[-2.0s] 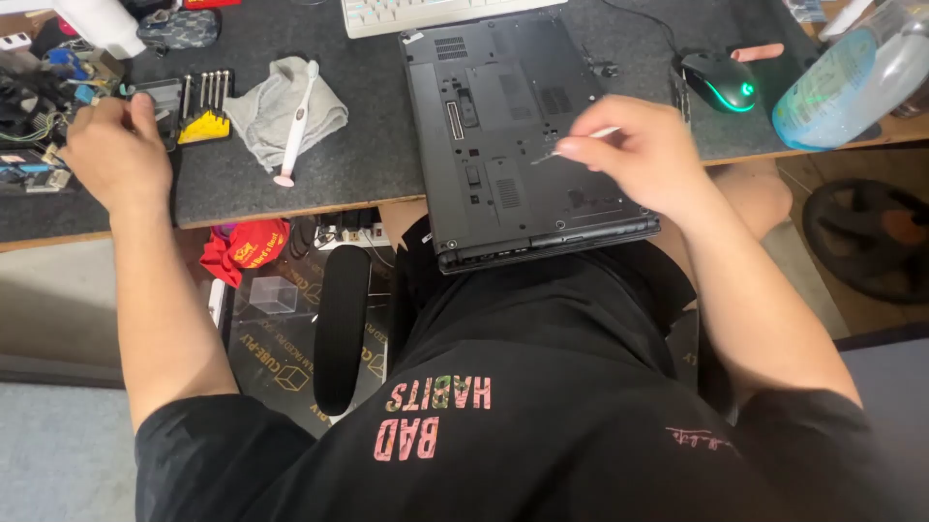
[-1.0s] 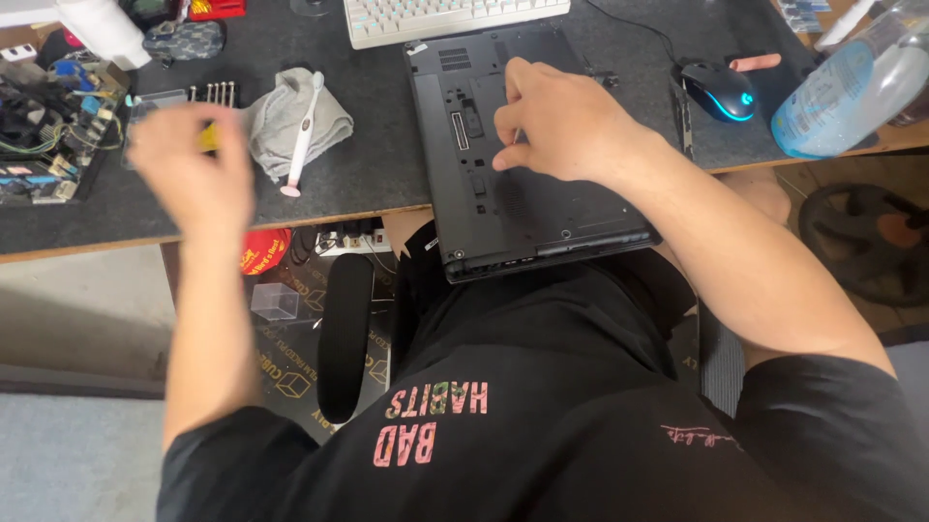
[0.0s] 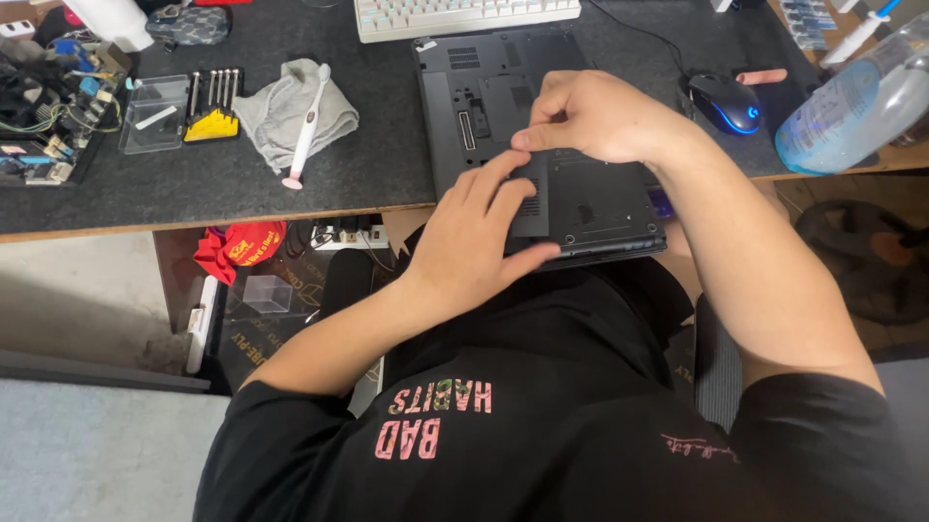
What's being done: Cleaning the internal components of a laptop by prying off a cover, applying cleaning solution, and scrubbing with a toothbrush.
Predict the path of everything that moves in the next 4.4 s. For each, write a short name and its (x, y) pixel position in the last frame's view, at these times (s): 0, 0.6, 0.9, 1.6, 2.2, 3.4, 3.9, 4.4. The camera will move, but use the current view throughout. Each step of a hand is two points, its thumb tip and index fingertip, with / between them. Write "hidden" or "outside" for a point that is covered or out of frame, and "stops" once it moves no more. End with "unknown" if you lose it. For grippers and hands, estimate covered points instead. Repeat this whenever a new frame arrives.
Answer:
small metal screwdriver: hidden (567, 135) (555, 123) (591, 99) (625, 104) (640, 110) stops
small vented cover plate: (530, 203) (468, 143) (439, 114) (381, 131) (380, 131) (380, 140) stops
clear spray bottle with blue nozzle: (853, 99) (853, 99) (853, 99) (853, 99) (853, 99) hidden (795, 192) (704, 270)
left hand: (556, 246)/(527, 192) (452, 132)/(462, 162) (419, 115)/(434, 116) (366, 132)/(362, 125) (382, 135)/(367, 118) (505, 278)/(500, 236) (526, 269)/(509, 242) (573, 278)/(568, 237)
right hand: (515, 140)/(548, 153) (560, 97)/(572, 107) (561, 133)/(561, 119) (598, 110)/(588, 100) (624, 113)/(627, 108) unknown

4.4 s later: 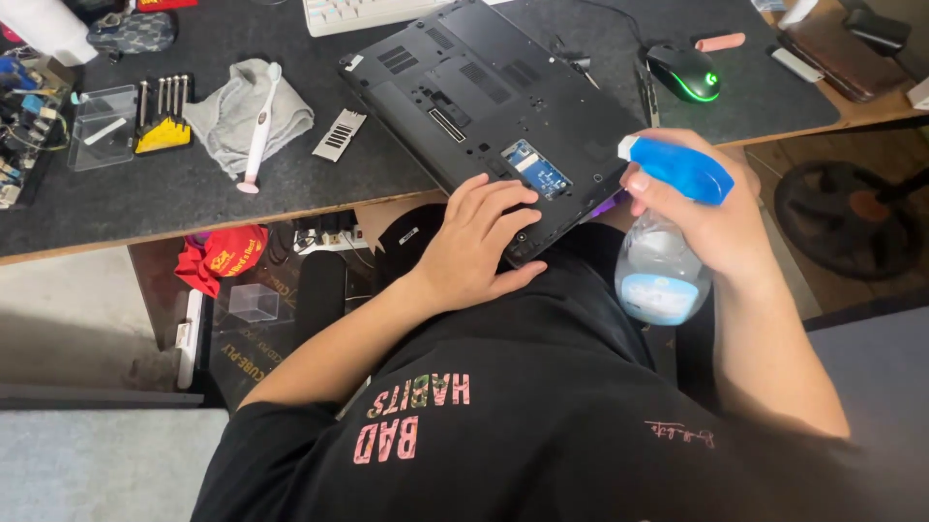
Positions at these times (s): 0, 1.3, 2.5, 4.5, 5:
clear spray bottle with blue nozzle: (666, 239) (634, 249) (655, 226) hidden (836, 48)
right hand: (628, 179)/(630, 143) (573, 191)/(598, 168) (591, 166)/(611, 139) unknown

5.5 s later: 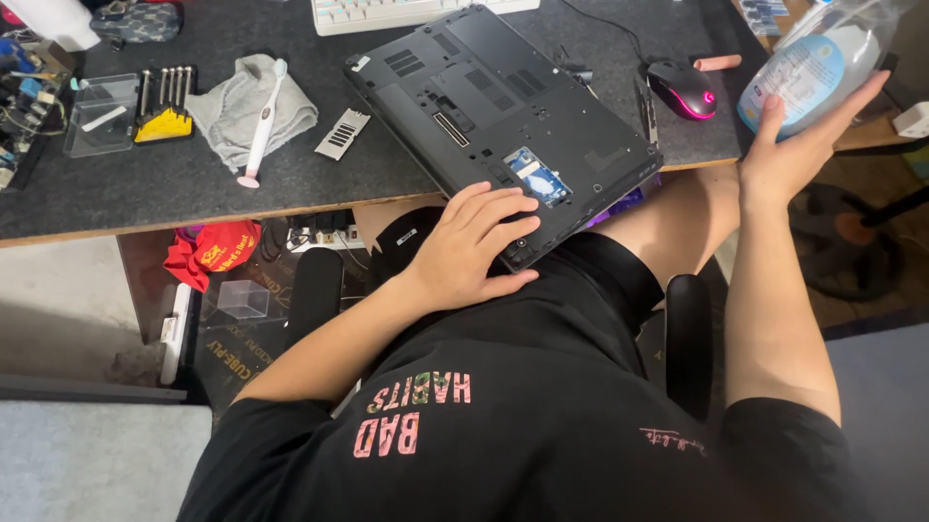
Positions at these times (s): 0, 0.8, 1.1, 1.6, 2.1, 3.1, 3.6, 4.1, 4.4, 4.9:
white and pink toothbrush: (264, 123) (269, 120) (424, 117) (579, 239) (639, 212) (620, 223) (623, 206) (615, 218) (610, 215) (618, 220)
left hand: (537, 270)/(533, 225) (266, 141)/(255, 142) (404, 168)/(404, 162) (589, 291)/(596, 278) (550, 293)/(534, 279) (529, 269)/(530, 253) stops
right hand: (776, 87)/(884, 75) (766, 183)/(781, 170) (657, 211)/(672, 187) (553, 317)/(591, 255) (630, 224)/(634, 208) (617, 230)/(609, 220) (628, 210)/(618, 203) (616, 222)/(603, 214) (613, 217)/(599, 209) (614, 225)/(604, 215)

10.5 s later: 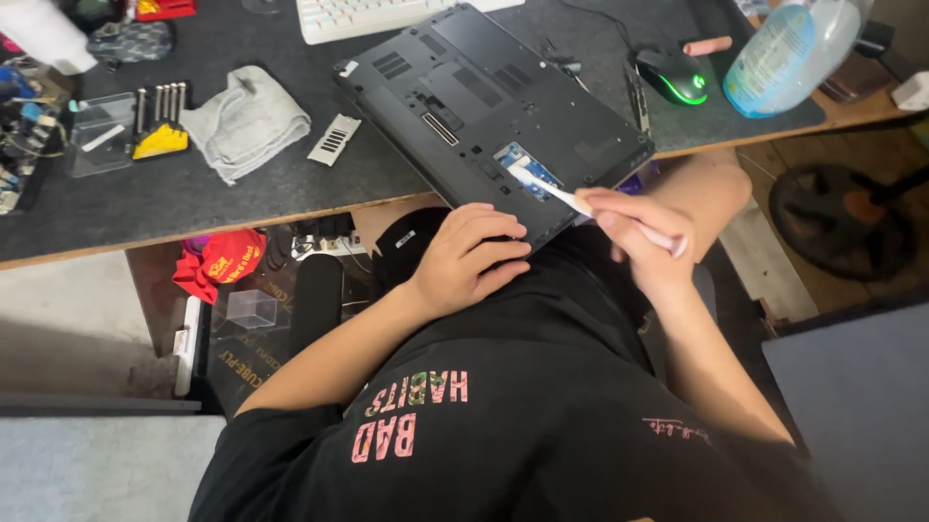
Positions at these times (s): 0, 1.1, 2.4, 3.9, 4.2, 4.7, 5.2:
white and pink toothbrush: (597, 209) (608, 209) (579, 196) (590, 185) (590, 189) (567, 196) (584, 185)
right hand: (602, 211)/(594, 199) (608, 211)/(599, 200) (573, 205)/(570, 187) (584, 188)/(577, 177) (578, 194)/(573, 179) (564, 202)/(557, 189) (578, 192)/(569, 179)

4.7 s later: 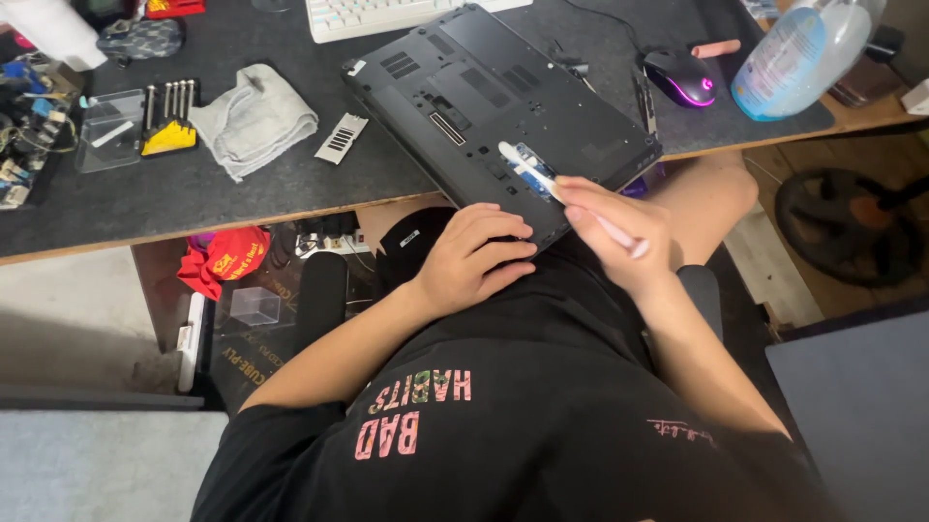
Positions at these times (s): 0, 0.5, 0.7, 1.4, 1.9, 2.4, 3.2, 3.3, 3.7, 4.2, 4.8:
white and pink toothbrush: (572, 199) (589, 189) (577, 198) (588, 197) (577, 193) (585, 199) (597, 190) (589, 191) (569, 195) (597, 192) (584, 195)
right hand: (569, 205)/(562, 192) (583, 196)/(574, 182) (572, 202)/(565, 189) (578, 203)/(573, 187) (571, 203)/(566, 187) (579, 207)/(574, 191) (587, 198)/(581, 183) (581, 196)/(576, 182) (566, 203)/(561, 187) (589, 197)/(580, 185) (573, 201)/(567, 189)

